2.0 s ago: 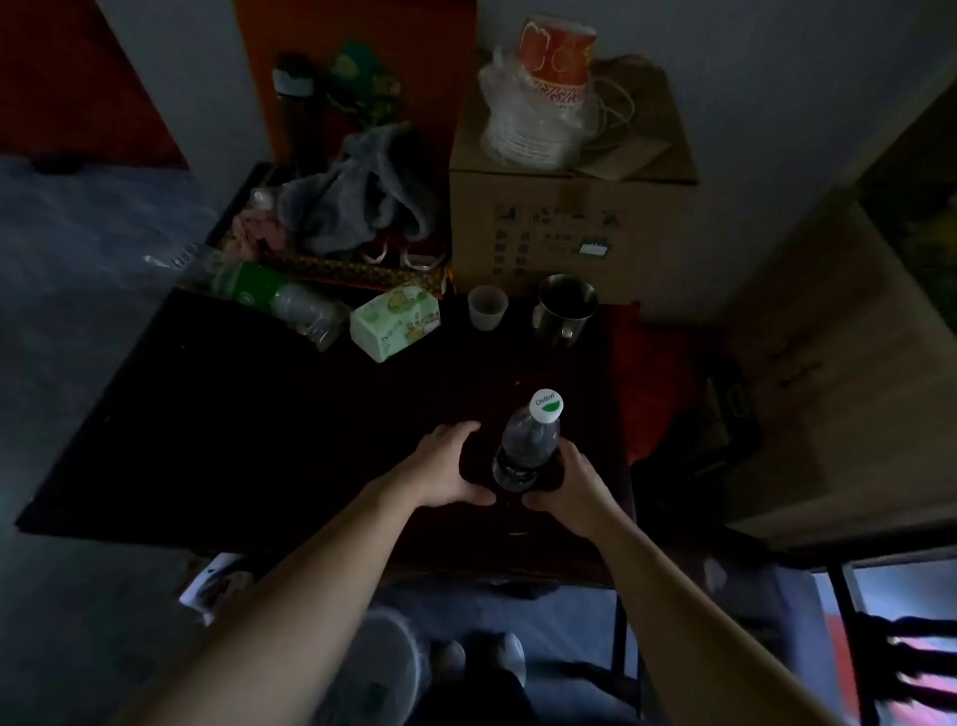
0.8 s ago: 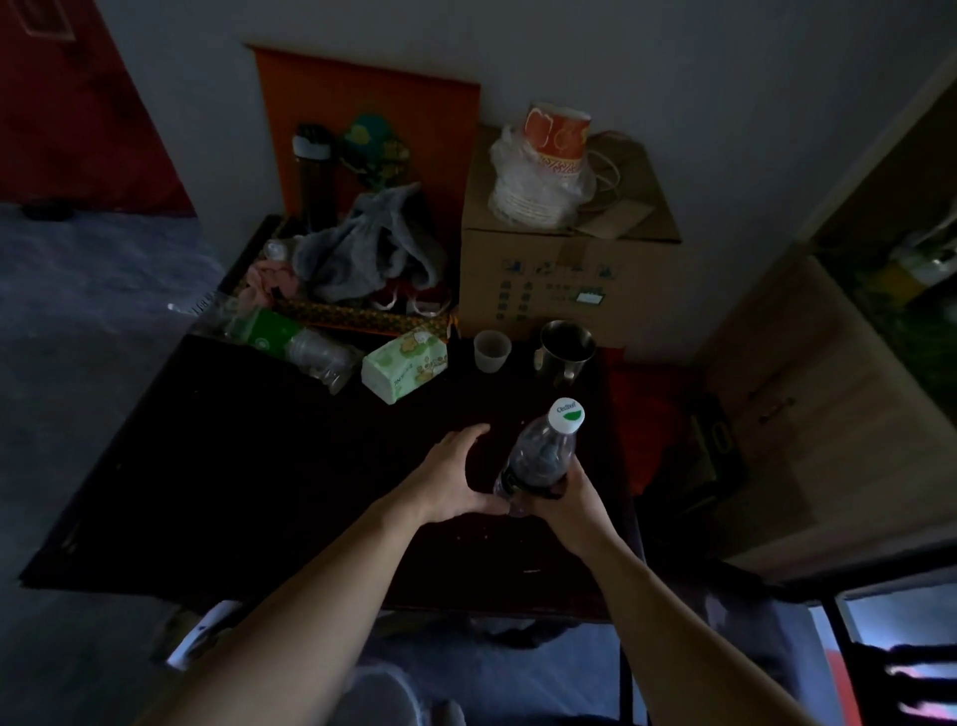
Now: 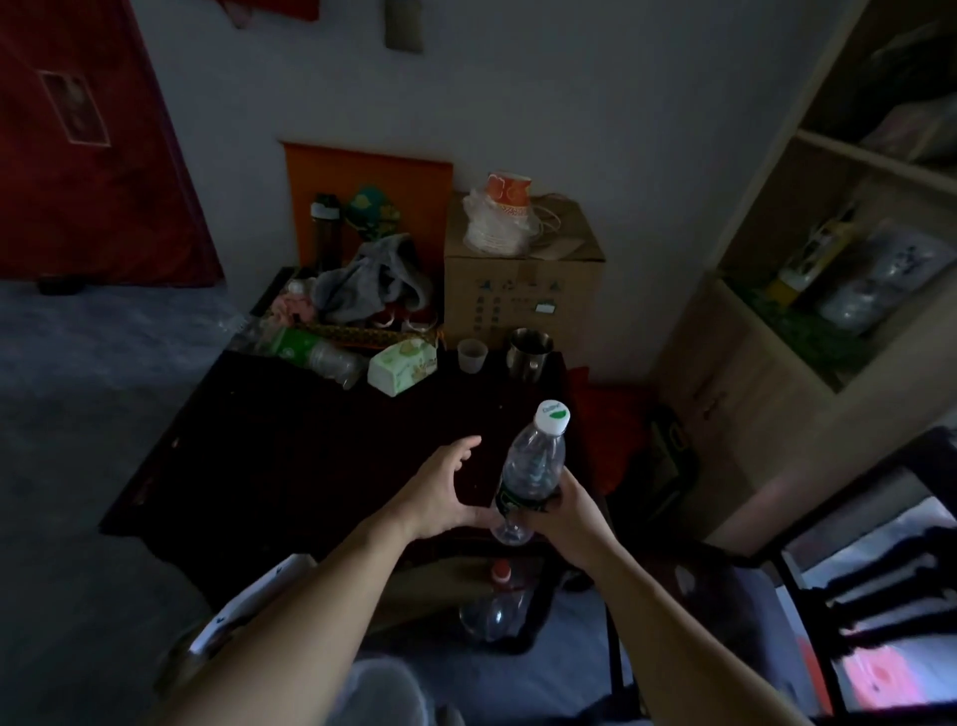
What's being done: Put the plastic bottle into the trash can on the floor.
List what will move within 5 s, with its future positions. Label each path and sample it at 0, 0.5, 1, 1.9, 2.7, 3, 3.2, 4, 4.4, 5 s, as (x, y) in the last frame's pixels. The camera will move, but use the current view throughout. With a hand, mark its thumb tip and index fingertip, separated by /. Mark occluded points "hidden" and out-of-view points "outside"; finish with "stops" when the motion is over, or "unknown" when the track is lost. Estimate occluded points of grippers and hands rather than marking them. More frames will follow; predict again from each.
small clear water bottle with white and green cap: (531, 472) (504, 556) (417, 592) (355, 670) (366, 708) (366, 703) (363, 706) (367, 716) (369, 718) outside
left hand: (506, 520)/(477, 436) (480, 609)/(447, 495) (377, 664)/(344, 535) (346, 719)/(330, 634) outside/(339, 671) outside/(334, 672) outside/(330, 670) (346, 722)/(335, 667) stops
right hand: (504, 522)/(524, 475) (468, 622)/(497, 553) (384, 666)/(415, 582) (328, 721)/(354, 665) outside/(373, 697) outside/(373, 696) outside/(371, 699) outside/(374, 721) outside/(389, 714) outside/(381, 711)

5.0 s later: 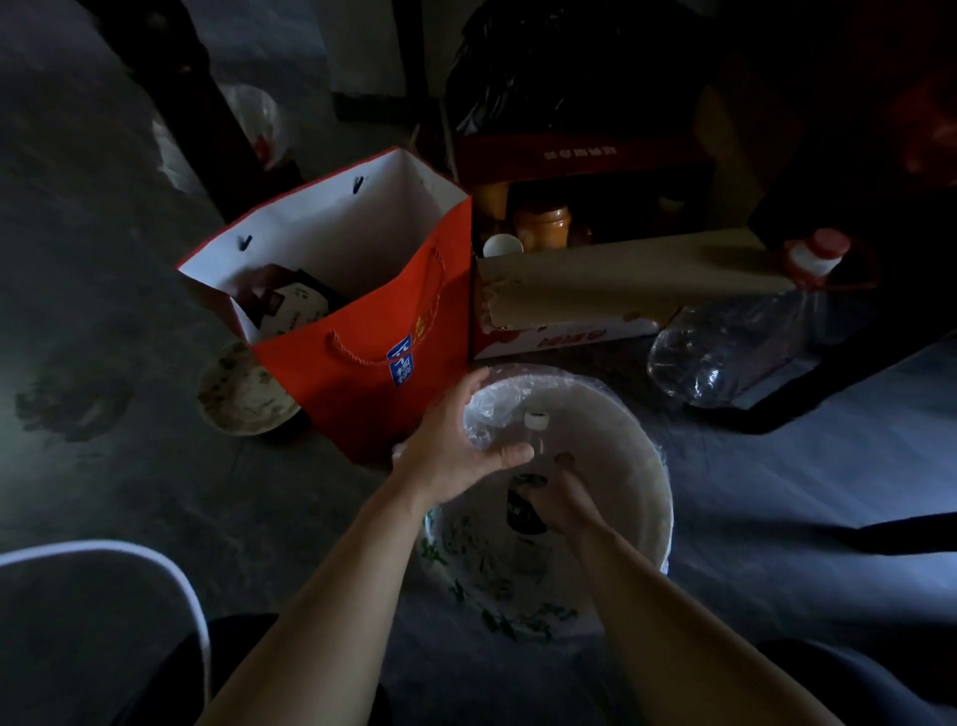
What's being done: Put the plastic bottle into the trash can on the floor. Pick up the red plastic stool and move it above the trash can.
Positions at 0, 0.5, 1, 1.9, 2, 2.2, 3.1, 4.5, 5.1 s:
small clear water bottle with white and green cap: (529, 482) (551, 487) (551, 487) hidden hidden hidden hidden hidden hidden
left hand: (538, 450)/(490, 367) (543, 428)/(498, 344) unknown
right hand: (527, 484)/(547, 467) (565, 479)/(589, 452) unknown

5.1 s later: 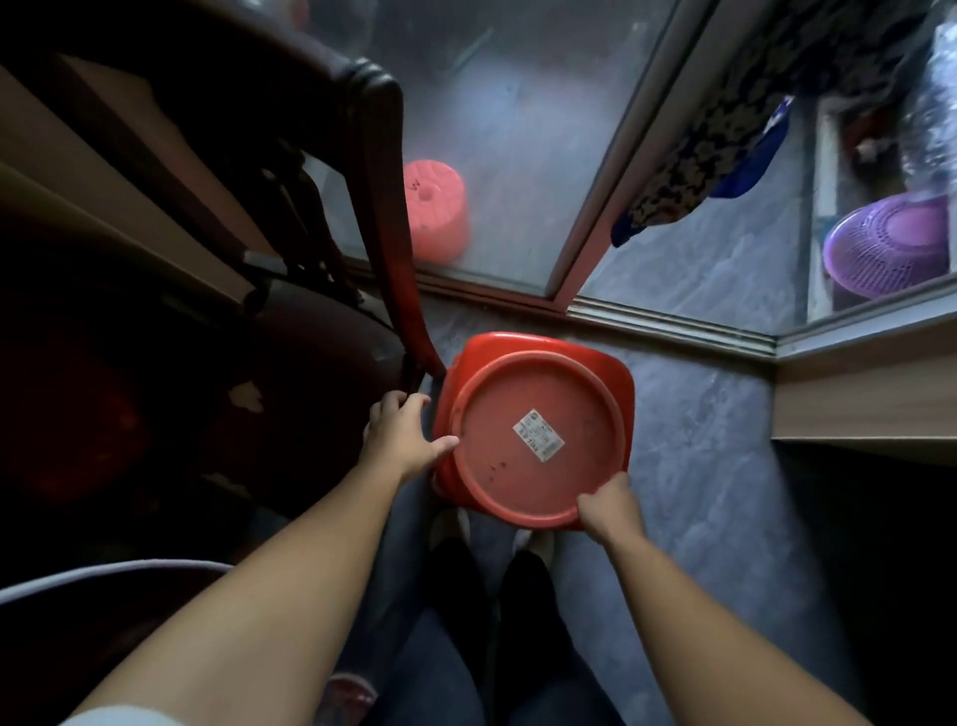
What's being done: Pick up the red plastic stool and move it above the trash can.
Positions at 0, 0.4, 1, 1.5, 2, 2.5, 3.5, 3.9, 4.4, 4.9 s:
round red plastic basin with white sticker: (537, 439) (537, 439) (539, 436) (541, 445) (586, 478) (637, 692) outside outside outside outside
left hand: (459, 438)/(426, 402) (482, 436)/(450, 397) (495, 429)/(454, 387) (494, 422)/(439, 380) (469, 465)/(411, 381) outside/(336, 589) unknown
right hand: (589, 505)/(612, 491) (591, 499)/(614, 500) (591, 494)/(619, 502) (599, 501)/(599, 478) (685, 566)/(690, 532) outside outside outside outside outside

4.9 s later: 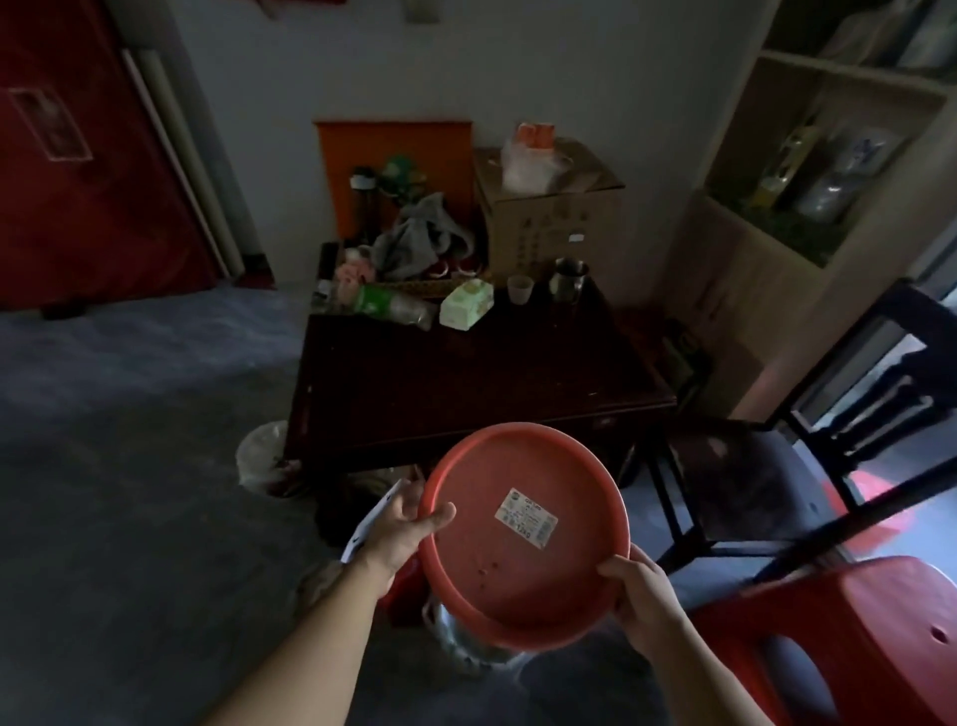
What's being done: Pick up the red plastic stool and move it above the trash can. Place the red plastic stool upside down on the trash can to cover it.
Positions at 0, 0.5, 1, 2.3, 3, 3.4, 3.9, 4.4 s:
round red plastic basin with white sticker: (525, 531) (510, 547) (497, 570) (491, 609) stops
left hand: (463, 506)/(440, 494) (456, 543)/(431, 530) (457, 561)/(429, 541) (456, 592)/(433, 577) (456, 594)/(436, 580) (455, 594)/(437, 578) (452, 592)/(435, 576) (460, 581)/(443, 566)
right hand: (600, 582)/(588, 557) (581, 575)/(569, 551) (548, 584)/(540, 567) (531, 605)/(530, 596) (506, 607)/(513, 572) (483, 632)/(480, 585) stops

